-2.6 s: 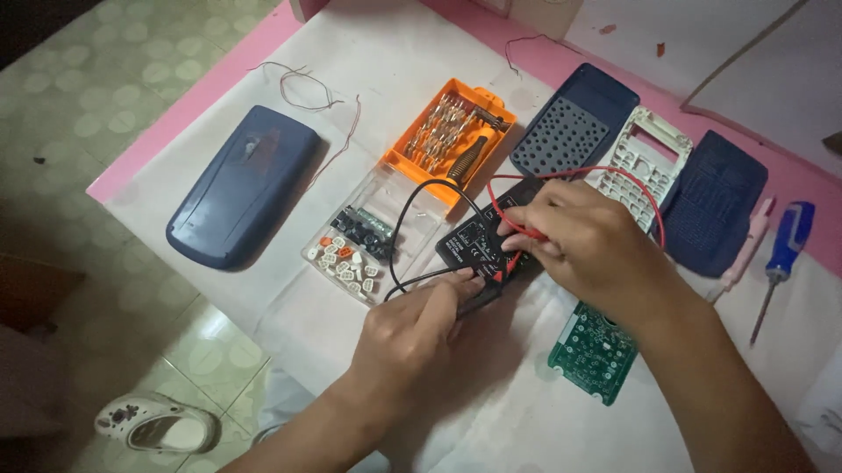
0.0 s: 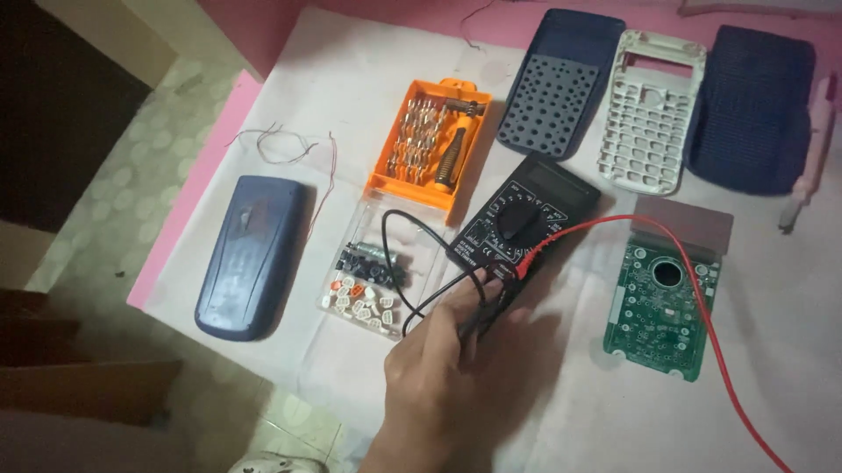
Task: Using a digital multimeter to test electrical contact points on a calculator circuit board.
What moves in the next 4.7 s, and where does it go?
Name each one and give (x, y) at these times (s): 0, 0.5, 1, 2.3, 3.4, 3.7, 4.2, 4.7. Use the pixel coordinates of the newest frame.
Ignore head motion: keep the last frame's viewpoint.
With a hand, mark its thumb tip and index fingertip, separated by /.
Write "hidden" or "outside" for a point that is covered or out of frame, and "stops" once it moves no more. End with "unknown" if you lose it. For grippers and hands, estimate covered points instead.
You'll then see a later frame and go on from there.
red multimeter probe with lead: hidden hidden outside (724, 288) (724, 294) stops
black multimeter probe with lead: (471, 326) (470, 329) (492, 388) (624, 399) (634, 400) (626, 404) (631, 408) (654, 423)
left hand: (538, 316)/(480, 290) (522, 322)/(484, 280) (551, 428)/(542, 420) (650, 407)/(648, 380) (653, 425)/(648, 380) (638, 411)/(647, 382) (651, 408)/(658, 383) (665, 395)/(672, 381)

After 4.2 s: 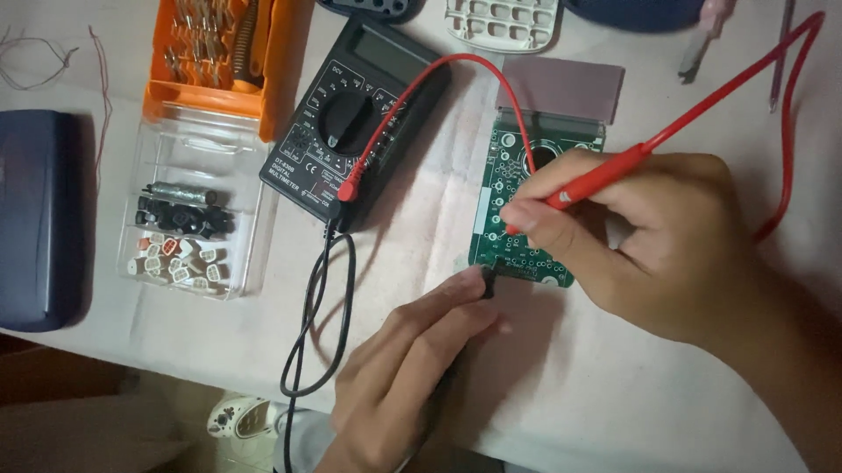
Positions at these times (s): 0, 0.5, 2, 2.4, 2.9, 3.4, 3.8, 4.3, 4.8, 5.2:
red multimeter probe with lead: (584, 185) (583, 184) (584, 176) (583, 176) (583, 175) (584, 172) (581, 169) (582, 176) (583, 177) (601, 163)
black multimeter probe with lead: (463, 352) (486, 369) (502, 370) (503, 372) (504, 372) (507, 373) (506, 372) (509, 374) (511, 374) (500, 376)
left hand: (486, 348)/(498, 314) (507, 327)/(507, 312) (493, 345)/(522, 316) (498, 346)/(521, 318) (496, 343)/(523, 321) (505, 347)/(522, 323) (497, 341)/(519, 316) (506, 348)/(525, 322) (501, 354)/(522, 323) (496, 358)/(519, 327)
right hand: (516, 203)/(524, 223) (518, 208)/(518, 218) (515, 198)/(519, 217) (513, 200)/(517, 219) (513, 198)/(522, 213) (510, 199)/(519, 210) (508, 196)/(519, 203) (505, 197)/(518, 212) (506, 196)/(520, 203) (525, 183)/(537, 206)

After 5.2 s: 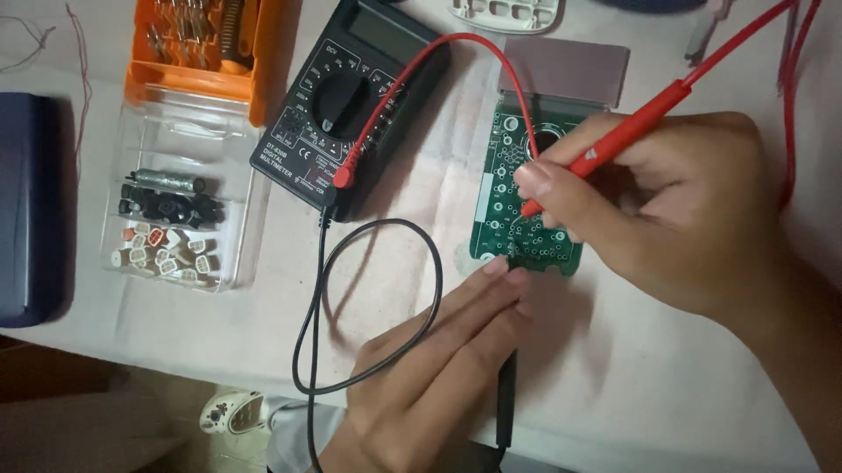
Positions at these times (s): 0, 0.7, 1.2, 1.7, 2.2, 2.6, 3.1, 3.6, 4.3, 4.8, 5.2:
red multimeter probe with lead: (609, 146) (606, 154) (606, 154) (605, 153) (605, 151) (607, 151) (598, 163) (593, 157) (609, 149) (583, 151) (569, 161)
black multimeter probe with lead: (508, 367) (504, 354) (500, 353) (497, 354) (496, 353) (496, 353) (500, 353) (497, 261) (457, 250) (468, 241) (499, 220)
left hand: (504, 347)/(526, 315) (503, 339)/(528, 299) (494, 323)/(523, 289) (498, 323)/(522, 291) (500, 329)/(519, 295) (497, 326)/(519, 296) (497, 321)/(527, 287) (528, 235)/(530, 229) (510, 236)/(484, 229) (489, 233)/(498, 220) (496, 216)/(523, 207)
right hand: (530, 167)/(542, 191) (527, 172)/(540, 191) (527, 170)/(539, 197) (522, 172)/(538, 200) (524, 170)/(541, 198) (526, 174)/(539, 197) (513, 191)/(534, 188) (523, 196)/(528, 210) (529, 192)/(531, 193) (529, 198)/(560, 169) (527, 202)/(541, 171)

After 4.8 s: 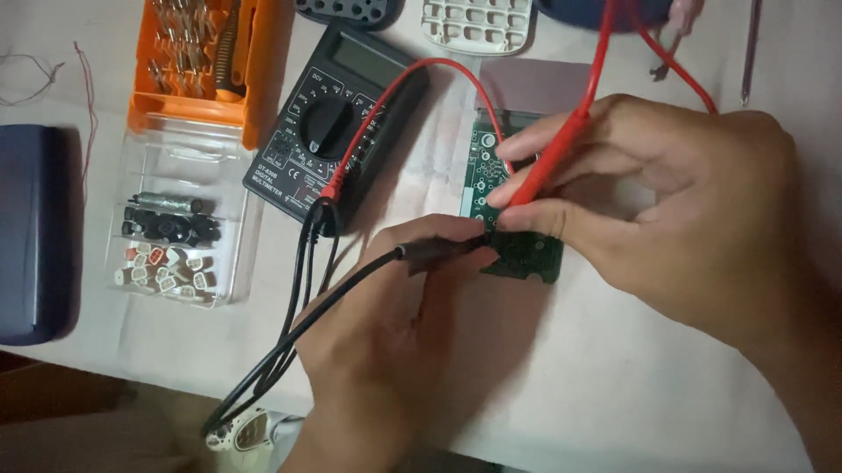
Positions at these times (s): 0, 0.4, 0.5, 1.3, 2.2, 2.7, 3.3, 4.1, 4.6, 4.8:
red multimeter probe with lead: (546, 164) (532, 174) (528, 176) (524, 177) outside (775, 25) (498, 110) (302, 108) (304, 119) (313, 109)
black multimeter probe with lead: (443, 251) (467, 230) (458, 217) (471, 232) (380, 329) (343, 368) (39, 392) (171, 280) (176, 280) (181, 281)
black digital multimeter: (334, 127) (334, 127) (334, 127) (334, 127) (334, 127) (334, 127) (334, 127) (318, 131) stops
left hand: (464, 243)/(469, 230) (465, 226)/(489, 218) (463, 220)/(474, 202) (475, 226)/(485, 217) (403, 430)/(426, 396) (356, 399)/(361, 382) (142, 334)/(148, 362) (192, 271)/(188, 254) (207, 268)/(199, 258) (218, 276)/(206, 245)
right hand: (499, 209)/(525, 181) (496, 213)/(506, 183) (497, 216)/(501, 186) (489, 221)/(506, 193) outside/(761, 57) outside/(722, 79) (413, 164)/(399, 145) (274, 136)/(299, 120) (276, 140)/(294, 119) (270, 138)/(285, 117)

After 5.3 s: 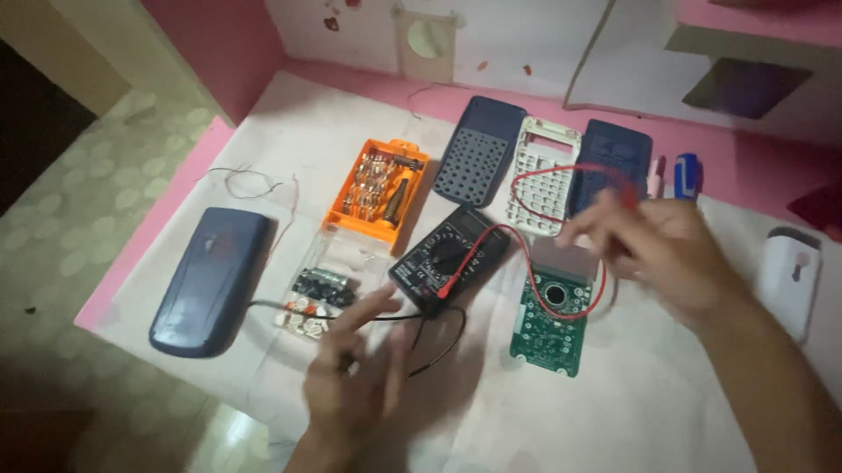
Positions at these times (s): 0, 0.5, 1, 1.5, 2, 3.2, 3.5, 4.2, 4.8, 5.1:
red multimeter probe with lead: (622, 223) (629, 279) (612, 272) (611, 272) (617, 269) (609, 287) stops
black multimeter probe with lead: (345, 357) (406, 370) (475, 385) (488, 430) (530, 393) (561, 389) (559, 393) (555, 388) (553, 386) (547, 389)
right hand: (599, 196)/(593, 254) (613, 252)/(610, 301) (604, 269)/(575, 292) (601, 262)/(580, 290) (596, 263)/(584, 279) (580, 293)/(575, 310) stops

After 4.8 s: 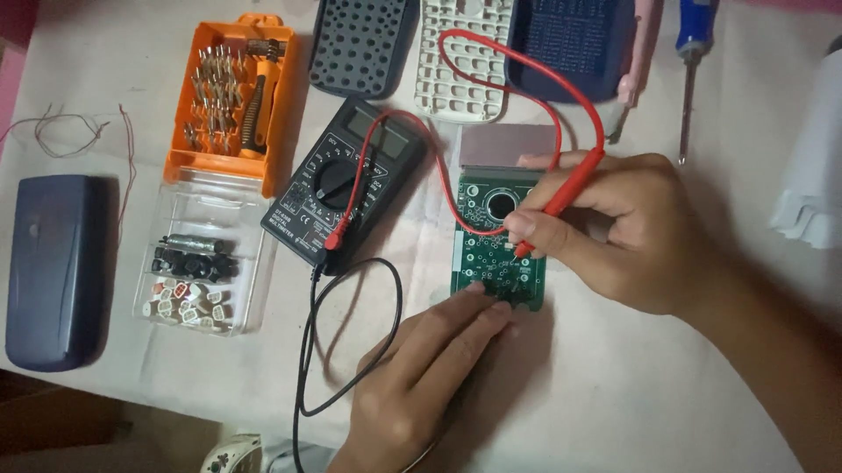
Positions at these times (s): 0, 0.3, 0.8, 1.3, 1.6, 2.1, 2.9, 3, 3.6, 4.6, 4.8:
red multimeter probe with lead: (563, 200) (557, 199) (540, 206) (536, 209) (526, 217) (524, 208) (521, 209) (526, 199) (519, 207) (542, 198) (543, 197)
black multimeter probe with lead: (472, 372) (465, 375) (484, 284) (475, 317) (484, 336) (560, 372) (578, 367) (576, 365) (572, 361) (577, 370) (577, 370)
left hand: (495, 347)/(501, 310) (504, 327)/(498, 300) (518, 281)/(508, 290) (510, 291)/(504, 287) (504, 305)/(507, 285) (536, 332)/(556, 315) (529, 319)/(553, 302) (536, 325)/(551, 303) (523, 313)/(548, 301) (542, 327)/(557, 304) (543, 326)/(557, 303)
right hand: (511, 220)/(520, 239) (511, 220)/(516, 242) (499, 239)/(506, 243) (493, 246)/(502, 243) (484, 258)/(499, 251) (494, 254)/(497, 253) (488, 256)/(494, 250) (490, 252)/(499, 247) (486, 256)/(493, 247) (495, 251)/(498, 239) (497, 253)/(500, 237)

